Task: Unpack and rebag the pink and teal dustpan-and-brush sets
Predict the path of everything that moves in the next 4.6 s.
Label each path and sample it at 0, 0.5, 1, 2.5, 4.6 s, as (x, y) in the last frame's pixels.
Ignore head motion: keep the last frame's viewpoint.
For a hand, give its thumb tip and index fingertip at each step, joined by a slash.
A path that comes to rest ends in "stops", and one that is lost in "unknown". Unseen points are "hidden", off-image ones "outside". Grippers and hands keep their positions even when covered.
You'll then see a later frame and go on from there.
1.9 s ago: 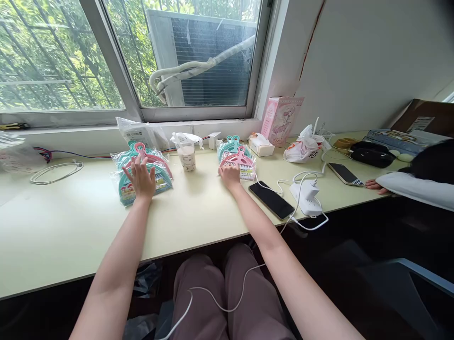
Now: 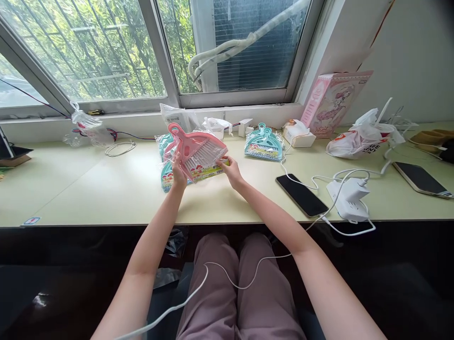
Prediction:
pink hand brush: (199, 152) (200, 157) (201, 160) (207, 156) (232, 156)
yellow printed label card: (207, 172) (209, 175) (212, 178) (217, 175) hidden
clear plastic bag: (201, 155) (202, 158) (198, 157) (128, 177) (128, 177)
right hand: (215, 159)/(219, 159) (214, 162)/(221, 166) (214, 163)/(218, 162) (222, 158)/(223, 155) (231, 150)/(233, 152)

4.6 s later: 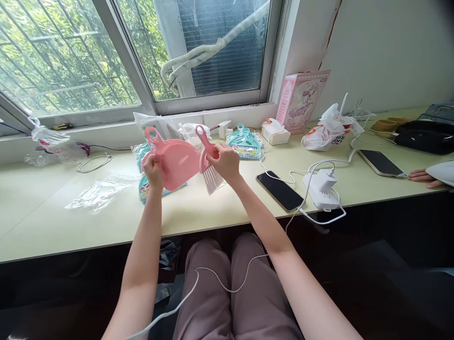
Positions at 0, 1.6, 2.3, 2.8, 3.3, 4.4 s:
pink dustpan: (176, 161) hidden (204, 180) (201, 176) (189, 161) (200, 164)
pink hand brush: (210, 161) (203, 169) (203, 177) (201, 174) (188, 159) (199, 161)
yellow printed label card: hidden hidden hidden hidden (221, 183) (202, 169)
right hand: (208, 156)/(211, 157) (207, 153)/(208, 153) (200, 164)/(203, 162) (202, 159)/(204, 161) (229, 179)/(234, 172) (208, 169)/(208, 161)

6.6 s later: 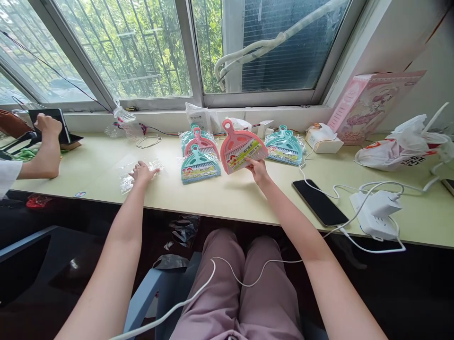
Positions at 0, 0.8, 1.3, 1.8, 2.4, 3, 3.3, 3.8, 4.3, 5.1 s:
pink dustpan: (241, 150) (238, 153) (234, 155) (228, 159) (225, 162) (228, 159) (227, 157) (235, 148) (235, 148) (245, 147)
pink hand brush: (239, 146) (236, 150) (232, 152) (225, 157) (223, 160) (226, 157) (225, 154) (233, 145) (233, 145) (244, 144)
yellow printed label card: (244, 154) (241, 157) (238, 159) (233, 163) (232, 165) (233, 162) (235, 161) (240, 155) (240, 155) (247, 156)
clear plastic bag: (138, 172) (147, 170) (151, 163) (191, 175) (191, 148) (211, 143) (220, 148) (234, 139) (236, 140) (245, 143)
left hand: (161, 168)/(145, 165) (159, 171)/(154, 169) (152, 162)/(155, 160) (199, 171)/(195, 171) (190, 149)/(190, 153) (211, 152)/(217, 151) (232, 159)/(233, 150) (221, 143)/(224, 138) (231, 153)/(224, 139) (239, 162)/(237, 154)
right hand: (243, 157)/(247, 154) (241, 159)/(244, 154) (237, 161)/(240, 158) (235, 164)/(234, 159) (232, 166)/(233, 160) (232, 164)/(233, 159) (233, 163)/(234, 158) (240, 157)/(242, 153) (246, 151)/(245, 148) (260, 149)/(259, 146)

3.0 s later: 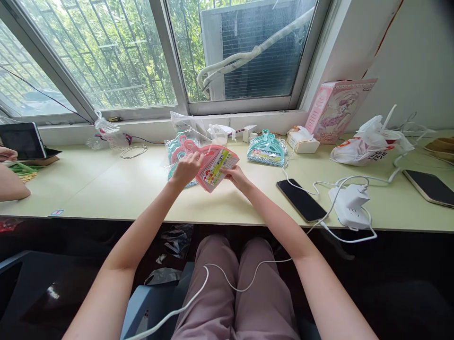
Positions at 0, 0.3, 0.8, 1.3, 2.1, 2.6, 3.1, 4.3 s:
pink dustpan: (214, 165) (213, 163) (220, 154) (220, 154) (229, 152) (224, 148) (231, 144) (220, 151)
pink hand brush: (211, 163) (210, 160) (218, 151) (218, 151) (228, 150) (222, 145) (230, 141) (218, 148)
yellow printed label card: (219, 167) (220, 166) (225, 160) (225, 160) (232, 160) (226, 154) (233, 151) (225, 158)
clear plastic bag: (195, 151) (203, 155) (216, 146) (219, 147) (228, 149) (223, 145) (231, 142) (220, 150)
left hand: (197, 159)/(203, 158) (217, 165)/(218, 156) (205, 150)/(208, 145) (215, 159)/(209, 146) (224, 167)/(223, 160) (218, 161)/(214, 154) (226, 167)/(230, 165) (219, 165)/(215, 157)
right hand: (218, 170)/(219, 164) (219, 169)/(220, 163) (225, 162)/(227, 158) (230, 156)/(230, 154) (244, 154)/(243, 151) (234, 155)/(234, 148) (238, 155)/(240, 148) (229, 161)/(231, 156)

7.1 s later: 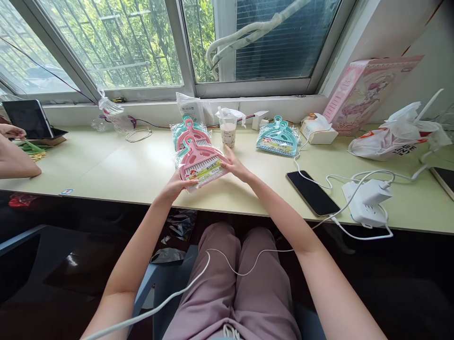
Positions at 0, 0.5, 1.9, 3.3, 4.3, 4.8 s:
pink dustpan: (201, 164) (205, 161) (200, 160) (194, 153) stops
pink hand brush: (200, 161) (203, 158) (200, 157) (193, 151) stops
yellow printed label card: (204, 172) (209, 170) (198, 169) (192, 158) stops
clear plastic bag: (201, 164) (205, 161) (201, 160) (194, 154) stops
teal dustpan and brush set: (277, 138) (277, 138) (277, 138) (277, 138) (271, 145) (276, 141)
clear plastic bag: (277, 138) (277, 138) (277, 138) (277, 138) (271, 145) (276, 141)
left hand: (200, 180)/(197, 161) (198, 173)/(178, 161) (182, 169)/(181, 164) (203, 149)/(202, 136) (199, 143)/(203, 140) (203, 142)/(207, 141)

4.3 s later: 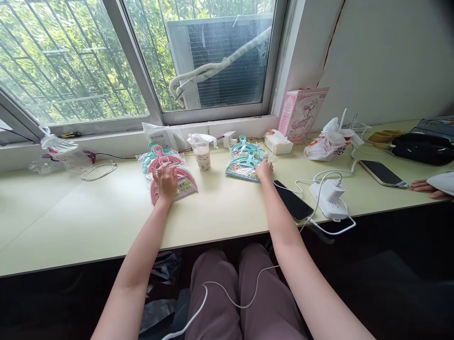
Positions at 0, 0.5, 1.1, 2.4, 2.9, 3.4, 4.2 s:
teal dustpan and brush set: (245, 162) (249, 159) (211, 163) (195, 155) (206, 161) (204, 160) (208, 155)
clear plastic bag: (245, 162) (249, 159) (211, 162) (194, 152) (204, 158) (199, 154) (95, 194)
left hand: (175, 171)/(179, 167) (179, 170)/(183, 168) (203, 166)/(203, 163) (178, 158)/(183, 156) unknown
right hand: (256, 165)/(264, 162) (263, 155)/(263, 153) (224, 154)/(225, 149) (210, 164)/(216, 166) (214, 165)/(218, 164) (213, 167)/(217, 163) (220, 163)/(222, 159)

